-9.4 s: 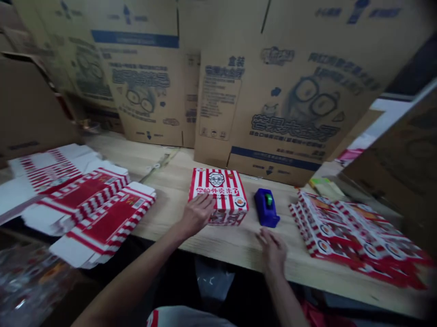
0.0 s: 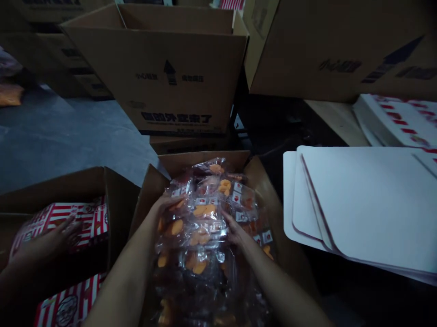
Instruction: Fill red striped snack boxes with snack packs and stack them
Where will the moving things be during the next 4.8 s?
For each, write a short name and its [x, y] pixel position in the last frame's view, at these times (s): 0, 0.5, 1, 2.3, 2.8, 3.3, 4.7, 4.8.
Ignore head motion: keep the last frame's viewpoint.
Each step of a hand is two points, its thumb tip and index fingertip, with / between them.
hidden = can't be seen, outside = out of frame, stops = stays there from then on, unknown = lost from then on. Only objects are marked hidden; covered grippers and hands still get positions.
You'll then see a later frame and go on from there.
bunch of clear snack packs: [198, 218] [199, 216] [203, 237] hidden hidden hidden hidden hidden

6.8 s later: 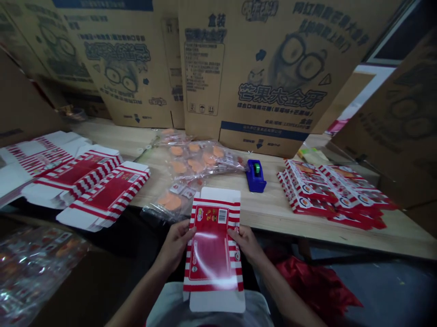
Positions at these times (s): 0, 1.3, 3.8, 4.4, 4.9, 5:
red striped snack box: [214, 248] [215, 265] [210, 252] [194, 249] [199, 254] [202, 266]
left hand: [200, 230]/[205, 225] [204, 221]/[205, 214] [205, 214]/[206, 214] [221, 207]/[218, 209] [227, 226]/[226, 228] [229, 237]/[230, 240]
right hand: [228, 230]/[226, 237] [235, 224]/[235, 224] [263, 188]/[262, 191] [233, 215]/[238, 218] [230, 238]/[221, 232] [240, 247]/[215, 244]

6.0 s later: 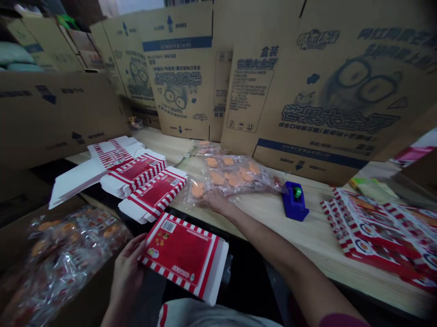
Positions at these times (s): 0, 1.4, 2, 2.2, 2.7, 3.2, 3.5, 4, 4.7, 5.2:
red striped snack box: [184, 254] [231, 228] [237, 227] [235, 225] [236, 228] [235, 221] [242, 265] [242, 286] [273, 287] [287, 281]
clear snack pack: [205, 192] [290, 232] [298, 256] [296, 257] [292, 246] hidden hidden hidden hidden hidden
left hand: [148, 240]/[145, 235] [204, 229]/[200, 225] [234, 250]/[243, 212] [236, 246]/[244, 209] [237, 253]/[244, 215] [243, 244]/[230, 205] [232, 240]/[227, 217] [234, 240]/[224, 241] [260, 238]/[257, 239] [281, 242]/[278, 239]
right hand: [205, 198]/[204, 200] [295, 205]/[287, 200] [288, 226]/[278, 215] [276, 225]/[266, 220] [312, 237]/[313, 232] [262, 232]/[276, 228] [262, 240]/[267, 231] [260, 248]/[263, 243] [282, 244]/[281, 246] [304, 253]/[303, 256]

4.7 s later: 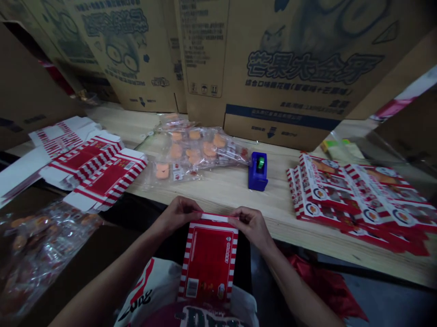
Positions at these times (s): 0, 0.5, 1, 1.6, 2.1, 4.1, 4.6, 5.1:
red striped snack box: [210, 261] [227, 252] [200, 248] [197, 245] [200, 246] [396, 188] [404, 188] hidden
left hand: [204, 217]/[203, 218] [226, 218]/[226, 215] [203, 213]/[200, 214] [202, 210]/[204, 212] [208, 211]/[205, 213] unknown
right hand: [228, 220]/[230, 220] [249, 225]/[249, 228] [268, 178]/[266, 181] [262, 173]/[262, 176] [259, 187]/[258, 192] [433, 227]/[432, 217] [371, 225]/[385, 215] [170, 191]/[176, 183]

